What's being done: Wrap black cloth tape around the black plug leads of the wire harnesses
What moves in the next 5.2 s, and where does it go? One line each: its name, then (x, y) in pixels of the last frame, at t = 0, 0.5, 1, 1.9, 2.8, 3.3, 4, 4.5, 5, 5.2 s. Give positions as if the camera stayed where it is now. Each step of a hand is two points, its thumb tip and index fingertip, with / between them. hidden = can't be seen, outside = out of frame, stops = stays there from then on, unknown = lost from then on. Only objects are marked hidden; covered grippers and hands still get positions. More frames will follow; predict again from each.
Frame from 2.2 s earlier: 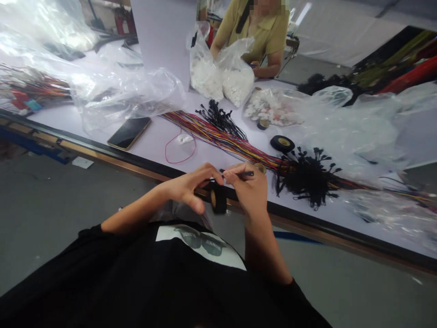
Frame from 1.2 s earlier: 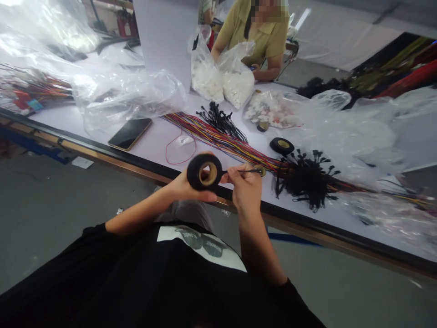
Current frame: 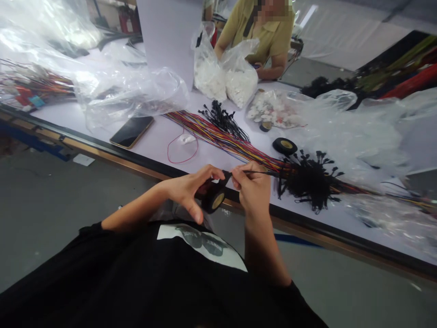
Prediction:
black cloth tape roll: (214, 197) (215, 180) (218, 161) (219, 161) (214, 199) (213, 164) (217, 191) (217, 161) (211, 168) (210, 174)
black plug lead: (246, 172) (240, 175) (247, 175) (243, 178) (245, 177) (241, 181) (245, 176) (244, 180) (247, 180) (250, 178)
left hand: (210, 219)/(221, 179) (220, 177)/(220, 174) (221, 172)/(213, 156) (219, 180)/(212, 180) (218, 195)/(219, 177) (216, 176)/(214, 172) (218, 198)/(219, 179) (220, 179)/(215, 179) (212, 166)/(216, 179) (222, 198)/(219, 177)
right hand: (231, 165)/(236, 174) (230, 168)/(230, 177) (228, 170)/(231, 173) (222, 175)/(224, 175) (226, 171)/(231, 180) (220, 173)/(220, 176) (225, 172)/(228, 178) (222, 173)/(223, 177) (222, 174)/(225, 180) (226, 171)/(229, 180)

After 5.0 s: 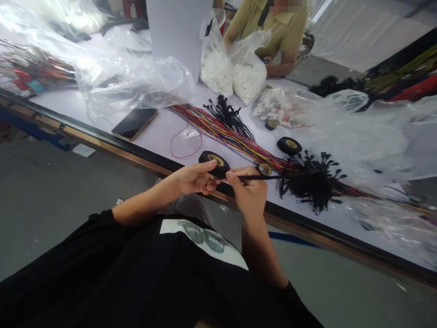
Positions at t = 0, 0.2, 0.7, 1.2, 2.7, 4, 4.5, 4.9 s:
black cloth tape roll: (214, 164) (214, 170) (223, 193) (220, 177) (232, 161) (237, 158) stops
black plug lead: (253, 178) (256, 176) (254, 181) (253, 184) (228, 146) hidden hidden hidden
left hand: (218, 162)/(220, 176) (227, 195)/(223, 174) (223, 182)/(220, 176) (215, 178)/(214, 179) (220, 176)/(211, 185) (207, 120)/(210, 117) (227, 123)/(228, 131) (230, 130)/(232, 134)
right hand: (227, 171)/(229, 177) (231, 168)/(233, 177) (228, 173)/(231, 180) (223, 176)/(223, 175) (232, 165)/(231, 151) (250, 133)/(250, 132) (241, 124)/(235, 123) (242, 137)/(242, 128)

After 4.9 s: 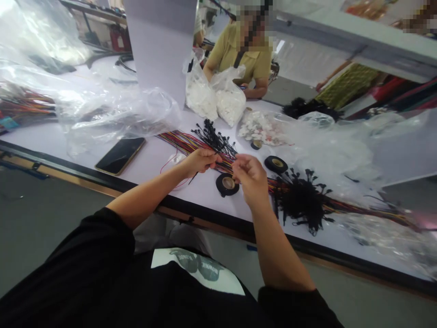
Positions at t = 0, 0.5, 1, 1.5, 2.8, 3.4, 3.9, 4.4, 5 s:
black cloth tape roll: (227, 183) (227, 183) (230, 180) (237, 182) (244, 179) (241, 180) (238, 180) (240, 164) (223, 160)
black plug lead: (216, 162) (218, 170) (217, 172) (221, 170) (230, 166) (229, 172) (229, 171) (234, 172) (237, 178)
left hand: (218, 157)/(221, 161) (224, 169)/(220, 169) (224, 170)/(223, 168) (220, 174)/(223, 177) (230, 165)/(229, 166) (230, 175)/(228, 174) (233, 170)/(228, 172) (235, 171)/(229, 170) (233, 182)/(228, 178)
right hand: (231, 165)/(229, 156) (240, 163)/(240, 157) (231, 187)/(232, 177) (237, 185)/(238, 176) (237, 174)/(232, 174) (231, 172)/(229, 176) (229, 176)/(229, 170) (233, 177)/(230, 167) (236, 177)/(238, 176)

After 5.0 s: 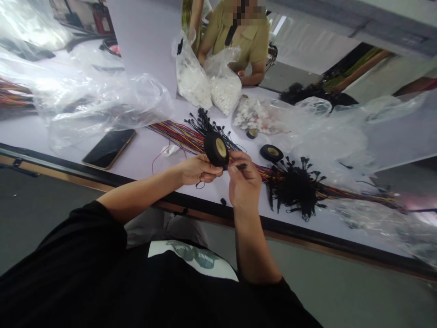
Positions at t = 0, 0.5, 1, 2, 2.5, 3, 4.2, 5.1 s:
black cloth tape roll: (216, 149) (230, 174) (220, 172) (219, 184) (211, 208) (212, 183) (209, 190) (207, 229)
black plug lead: (231, 167) (230, 168) (243, 188) (239, 209) (246, 197) (237, 203) (238, 199) (241, 198)
left hand: (227, 171)/(221, 168) (224, 171)/(223, 169) (233, 188)/(225, 174) (224, 205)/(220, 206) (229, 246)/(226, 203) (214, 198)/(213, 200) (214, 200)/(211, 203) (207, 274)/(218, 211)
right hand: (229, 166)/(231, 165) (232, 166)/(234, 170) (236, 181)/(239, 184) (227, 200)/(227, 203) (235, 189)/(236, 197) (222, 200)/(222, 199) (220, 199)/(223, 194) (226, 192)/(232, 200)

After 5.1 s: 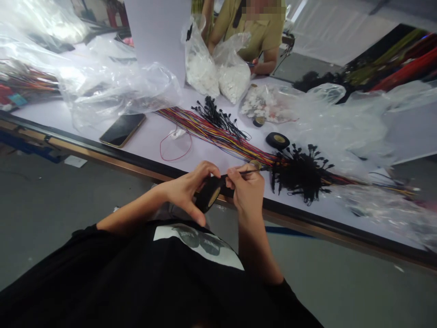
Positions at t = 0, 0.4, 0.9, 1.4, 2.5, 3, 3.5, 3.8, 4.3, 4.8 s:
black cloth tape roll: (209, 194) (222, 159) (207, 161) (217, 172) (209, 163) (209, 183) (215, 184) (217, 185) (211, 171) (209, 160)
black plug lead: (242, 172) (241, 177) (244, 175) (245, 175) (245, 177) (250, 174) (249, 178) (250, 179) (253, 183) (253, 186)
left hand: (207, 228)/(220, 181) (220, 175)/(215, 177) (216, 170)/(209, 173) (222, 178)/(213, 168) (214, 177)/(213, 174) (218, 207)/(217, 165) (220, 183)/(214, 178) (220, 180)/(214, 176) (216, 175)/(214, 177) (220, 177)/(212, 176)
right hand: (229, 166)/(234, 175) (222, 170)/(225, 175) (226, 166)/(228, 174) (228, 168)/(231, 176) (223, 169)/(225, 172) (228, 168)/(233, 176) (224, 172)/(227, 177) (226, 172)/(228, 177) (223, 172)/(226, 169) (223, 171)/(223, 174)

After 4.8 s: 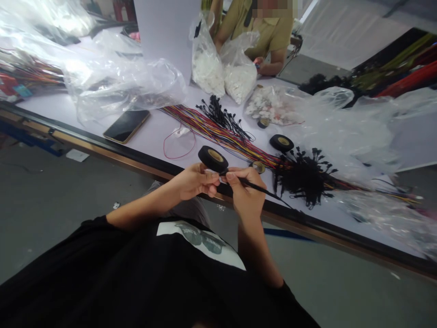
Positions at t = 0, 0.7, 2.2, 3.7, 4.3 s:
black cloth tape roll: (213, 159) (210, 164) (219, 181) (230, 165) (231, 163)
black plug lead: (257, 188) (254, 184) (226, 140) (218, 148) (208, 138)
left hand: (224, 178)/(216, 176) (215, 172)/(218, 179) (212, 171)/(211, 174) (215, 174)/(210, 178) (213, 173)/(205, 178)
right hand: (227, 171)/(227, 175) (224, 176)/(225, 182) (214, 178)/(214, 165) (218, 170)/(216, 171) (226, 170)/(223, 148)

